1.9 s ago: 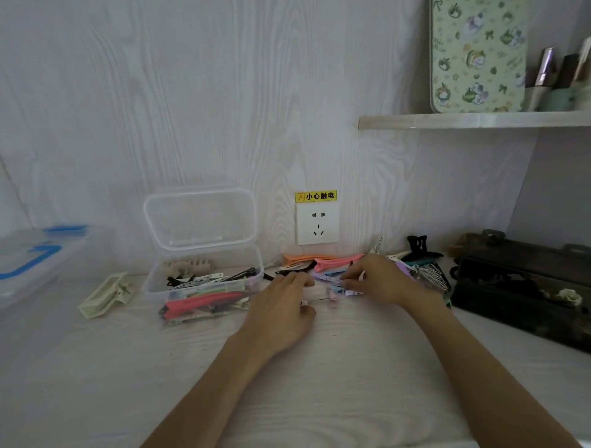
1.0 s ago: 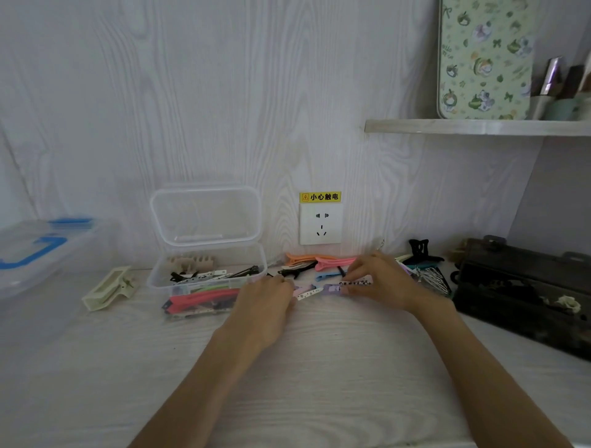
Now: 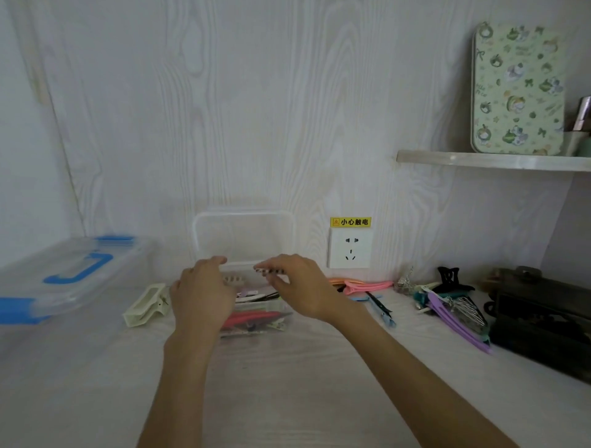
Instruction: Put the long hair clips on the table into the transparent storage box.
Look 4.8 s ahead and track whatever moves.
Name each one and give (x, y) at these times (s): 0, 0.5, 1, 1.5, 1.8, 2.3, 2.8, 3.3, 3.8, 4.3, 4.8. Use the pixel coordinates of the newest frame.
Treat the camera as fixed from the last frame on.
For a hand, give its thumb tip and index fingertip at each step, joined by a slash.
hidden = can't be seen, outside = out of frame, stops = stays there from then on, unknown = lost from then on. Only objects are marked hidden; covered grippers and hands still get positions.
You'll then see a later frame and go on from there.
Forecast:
long pink hair clip: (368, 287) (368, 287) (368, 287) (368, 287) (368, 287) (368, 287) (387, 300) (379, 307) (379, 284) (273, 282) (275, 299)
slim lilac hair clip: (358, 316) (358, 316) (353, 323) (302, 254) (245, 266) hidden hidden hidden hidden hidden hidden
black and pale blue clips: (380, 308) (380, 308) (371, 304) (377, 288) (295, 266) hidden hidden hidden hidden hidden hidden
small blue hair clip: (362, 306) (362, 306) (362, 306) (362, 306) (362, 306) (362, 306) (362, 306) (362, 306) (355, 283) (304, 289) (255, 295)
small black hair clip: (312, 305) (312, 305) (312, 305) (312, 305) (312, 305) (322, 312) (330, 318) (338, 324) (334, 248) hidden hidden
left hand: (221, 282)/(222, 253) (333, 289)/(350, 271) (343, 319)/(347, 319) (286, 257)/(294, 254) (226, 268)/(231, 268) (322, 300)/(339, 280) (318, 305)/(319, 303) (319, 316)/(325, 304) (325, 252)/(323, 251) (222, 267)/(222, 252) (338, 320)/(346, 299)
right hand: (267, 271)/(254, 261) (384, 281)/(380, 279) (374, 310)/(378, 310) (376, 294)/(371, 288) (299, 269)/(290, 263) (356, 290)/(350, 274) (356, 299)/(355, 293) (360, 308)/(361, 308) (365, 289)/(361, 284) (264, 286)/(258, 270) (350, 286)/(342, 274)

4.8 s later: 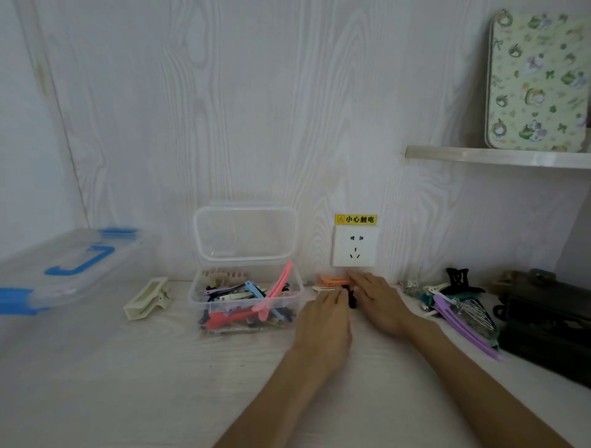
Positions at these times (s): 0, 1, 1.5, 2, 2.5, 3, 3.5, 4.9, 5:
silver wire claw clip: (477, 316) (477, 316) (477, 316) (477, 316) (477, 316) (477, 316) (477, 316) (395, 313) (400, 314)
long orange hair clip: (334, 281) (362, 300) (289, 260) (262, 279) stops
long purple hair clip: (464, 327) (464, 327) (464, 327) (464, 327) (464, 327) (464, 327) (464, 327) (379, 323) (380, 322)
black alligator hair clips: (351, 296) (351, 293) (305, 265) hidden hidden hidden hidden hidden hidden
small pale hair clip: hidden hidden hidden hidden (349, 314) (357, 319) (274, 273) hidden hidden
left hand: (341, 319)/(350, 298) (326, 280)/(345, 268) (228, 273)/(238, 261) (316, 272)/(319, 265) (324, 314)/(329, 290) (327, 262)/(335, 257) (240, 265)/(248, 251) (367, 349)/(342, 290) (362, 342)/(335, 299)
right hand: (354, 285)/(347, 272) (371, 300)/(369, 297) (294, 263)/(286, 256) (316, 295)/(305, 289) (351, 315)/(331, 307) (361, 320)/(357, 317) (284, 271)/(277, 262) (388, 325)/(376, 299) (384, 325)/(379, 299)

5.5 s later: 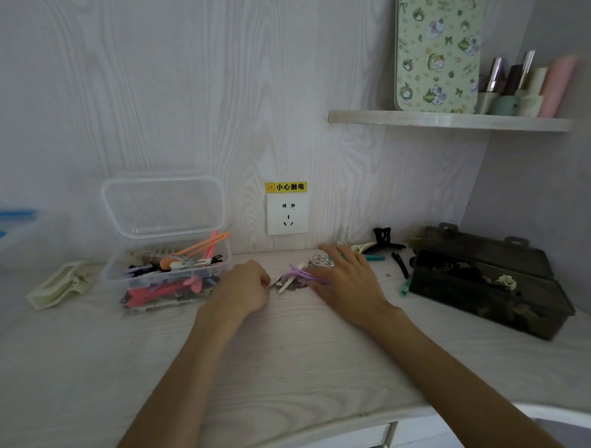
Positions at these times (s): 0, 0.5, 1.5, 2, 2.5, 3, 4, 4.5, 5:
silver wire claw clip: (320, 260) (269, 267) stops
long orange hair clip: (194, 250) (194, 250) (198, 252) (185, 261) stops
long purple hair clip: (307, 275) (306, 241) (148, 255) (162, 271) stops
long teal hair clip: (369, 258) (369, 258) (369, 258) (369, 258) (369, 258) (369, 258) (327, 273) (312, 277) (184, 241)
white dotted hair clip: (274, 282) (250, 225) hidden hidden hidden hidden hidden hidden hidden
slim white hair clip: (290, 281) (290, 281) (290, 281) (290, 281) (284, 272) (326, 246) (306, 251) (166, 240) hidden
long black hair clip: (400, 264) (400, 264) (400, 264) (382, 265) (364, 265) (346, 266) (331, 279) (323, 287) (208, 241)
left hand: (261, 286)/(268, 278) (231, 227)/(244, 220) (97, 244)/(118, 227) (262, 251)/(276, 239) (284, 272)/(282, 271) (313, 250)/(314, 247) (297, 250)/(298, 250) (160, 249)/(161, 242) (135, 255)/(151, 240)
right hand: (309, 281)/(308, 272) (314, 246)/(307, 242) (181, 263)/(171, 254) (371, 245)/(352, 242) (379, 285)/(386, 272) (358, 277)/(347, 257) (341, 282)/(335, 268) (322, 285)/(314, 285) (197, 246)/(175, 228)

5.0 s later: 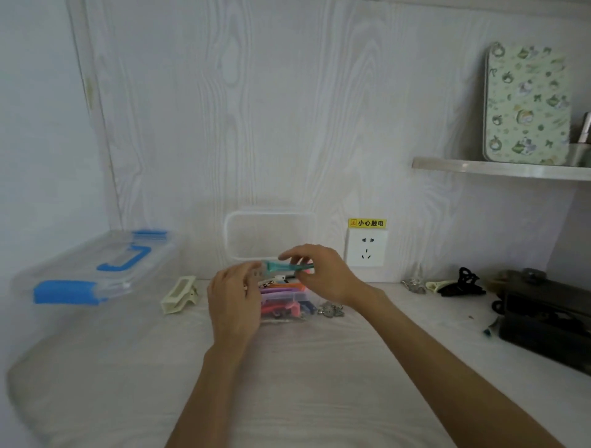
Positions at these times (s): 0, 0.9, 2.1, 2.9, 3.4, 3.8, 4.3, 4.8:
long teal hair clip: (288, 267) (268, 297) stops
small teal hair clip: (490, 328) (489, 329) (299, 250) hidden hidden hidden hidden hidden
black looped claw clip: hidden hidden (507, 288) (507, 288) (548, 312) (547, 319) (476, 303) (468, 303)
black claw clip: (464, 284) (464, 284) (464, 284) (464, 284) (464, 284) (471, 291) (446, 288) (449, 288)
dark olive claw clip: hidden hidden hidden hidden (537, 286) (537, 286) (482, 279) (482, 285)
left hand: (247, 276)/(257, 264) (462, 336)/(456, 318) (281, 259)/(288, 254) (430, 259)/(431, 258) (451, 288)/(444, 275) (458, 292)/(450, 284) (431, 285)/(421, 293) (420, 283)/(415, 287)
right hand: (297, 272)/(279, 255) (493, 318)/(492, 318) (397, 279)/(388, 285) (501, 264)/(493, 278) (574, 307)/(541, 299) (572, 295)/(568, 301) (497, 299)/(490, 303) (514, 312)/(504, 309)

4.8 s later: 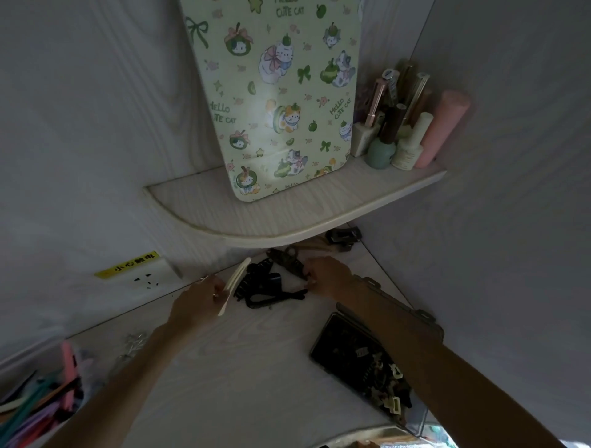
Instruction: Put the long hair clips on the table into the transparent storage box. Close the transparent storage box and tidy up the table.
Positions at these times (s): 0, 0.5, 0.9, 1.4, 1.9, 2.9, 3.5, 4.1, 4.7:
long cream hair clip: (235, 285) (244, 287) (176, 317) outside (2, 410) stops
tiny white hair clip: hidden (301, 268) (257, 275) (11, 391) hidden hidden hidden hidden hidden
left hand: (225, 287)/(223, 286) (236, 294)/(234, 293) (155, 323)/(161, 333) outside outside outside outside outside outside
right hand: (309, 283)/(306, 272) (311, 265)/(306, 264) (266, 275)/(260, 273) (27, 389)/(13, 387) (46, 411)/(12, 386) outside outside outside outside/(160, 444)

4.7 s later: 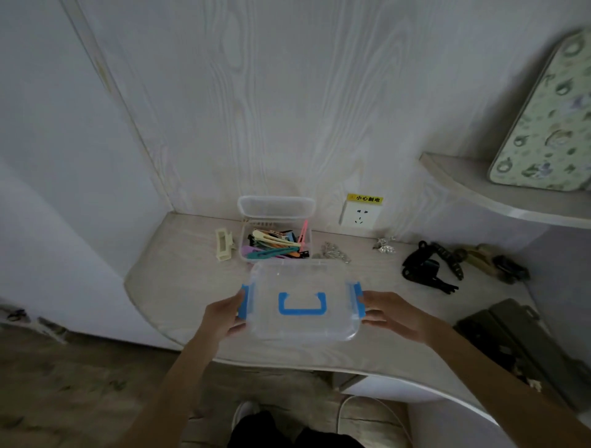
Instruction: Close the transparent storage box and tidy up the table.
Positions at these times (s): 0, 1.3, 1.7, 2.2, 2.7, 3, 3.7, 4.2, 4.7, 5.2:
small clear hinged storage box: (275, 241) (275, 241) (275, 241) (275, 241) (275, 241) (275, 241) (275, 241) (277, 242) (245, 241) (243, 241)
clear lid with blue handle: (303, 297) (168, 267) (189, 280) stops
cream rectangular claw clip: (224, 244) (224, 244) (224, 244) (224, 244) (219, 223) (206, 212) (266, 308) stops
silver wire claw clip: (335, 252) (335, 252) (335, 252) (330, 253) (344, 244) (350, 227) (280, 309) stops
left hand: (247, 288)/(245, 301) (162, 311)/(170, 318) (191, 315)/(197, 334) (219, 232)/(206, 222) (227, 221)/(215, 205) (214, 214)/(193, 186) (262, 294)/(255, 268) (241, 244)/(237, 252) (207, 249)/(205, 247) (206, 241)/(204, 233)
right hand: (355, 300)/(348, 301) (337, 282)/(340, 275) (342, 258)/(345, 261) (331, 266)/(327, 238) (337, 250)/(340, 235) (341, 222)/(342, 217) (279, 304)/(279, 293) (330, 239)/(327, 245) (301, 237)/(287, 235) (275, 233)/(275, 223)

